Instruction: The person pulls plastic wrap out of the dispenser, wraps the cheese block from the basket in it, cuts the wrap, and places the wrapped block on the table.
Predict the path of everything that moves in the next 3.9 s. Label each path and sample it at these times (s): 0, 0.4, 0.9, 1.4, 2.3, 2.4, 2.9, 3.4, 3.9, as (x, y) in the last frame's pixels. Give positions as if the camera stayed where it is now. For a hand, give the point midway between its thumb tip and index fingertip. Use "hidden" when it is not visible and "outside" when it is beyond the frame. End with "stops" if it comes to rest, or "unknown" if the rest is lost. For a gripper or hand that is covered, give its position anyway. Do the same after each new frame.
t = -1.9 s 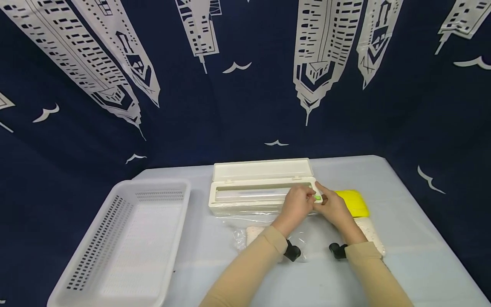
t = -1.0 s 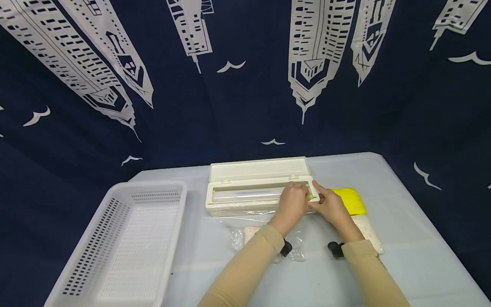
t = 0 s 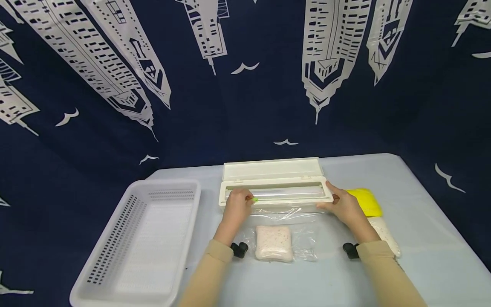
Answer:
clear plastic wrap sheet: (278, 232) (278, 232) (278, 232) (274, 232) (268, 228) (267, 228) (268, 227) (266, 234) (268, 246)
small green slide cutter: (254, 200) (246, 201) (223, 202) stops
left hand: (260, 200) (249, 201) (228, 202) (227, 206) (229, 202) (229, 201) (228, 202) (226, 221) (227, 245)
right hand: (328, 193) (327, 193) (326, 193) (329, 193) (325, 203) (325, 203) (326, 199) (330, 218) (335, 248)

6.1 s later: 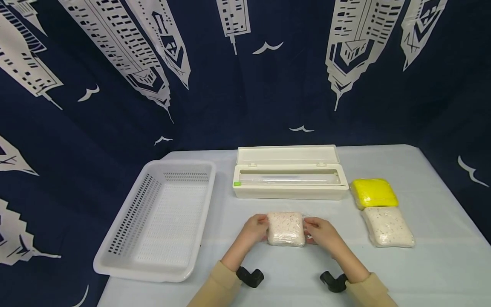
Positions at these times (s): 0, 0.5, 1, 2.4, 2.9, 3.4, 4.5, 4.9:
left hand: (273, 219) (274, 220) (276, 218) (263, 230) (262, 220) (266, 224) (278, 225) (287, 231)
right hand: (310, 223) (311, 222) (309, 223) (309, 249) (325, 231) (314, 227) (308, 226) (306, 226)

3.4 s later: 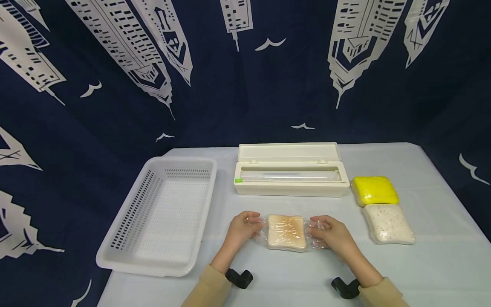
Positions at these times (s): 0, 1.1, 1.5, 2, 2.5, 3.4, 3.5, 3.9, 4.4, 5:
left hand: (267, 220) (279, 222) (288, 228) (272, 219) (275, 232) (296, 252) (295, 249) (284, 225) (288, 223) (277, 223)

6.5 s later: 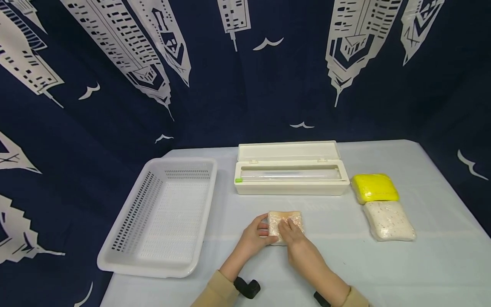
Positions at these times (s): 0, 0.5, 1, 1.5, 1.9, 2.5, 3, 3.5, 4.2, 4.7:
speckled cream cheese block: (285, 228) (286, 228) (287, 228) (286, 228) (288, 226) (289, 222) (288, 227) (289, 222) (327, 237) (409, 264)
clear plastic wrap sheet: (285, 228) (286, 228) (287, 228) (286, 228) (288, 226) (289, 222) (288, 227) (289, 222) (327, 237) (409, 264)
left hand: (278, 226) (277, 228) (277, 228) (278, 228) (277, 222) (276, 215) (281, 221) (284, 221) (301, 228) (295, 226)
right hand: (292, 233) (297, 246) (307, 227) (302, 229) (305, 225) (305, 226) (305, 217) (307, 224) (342, 236) (423, 261)

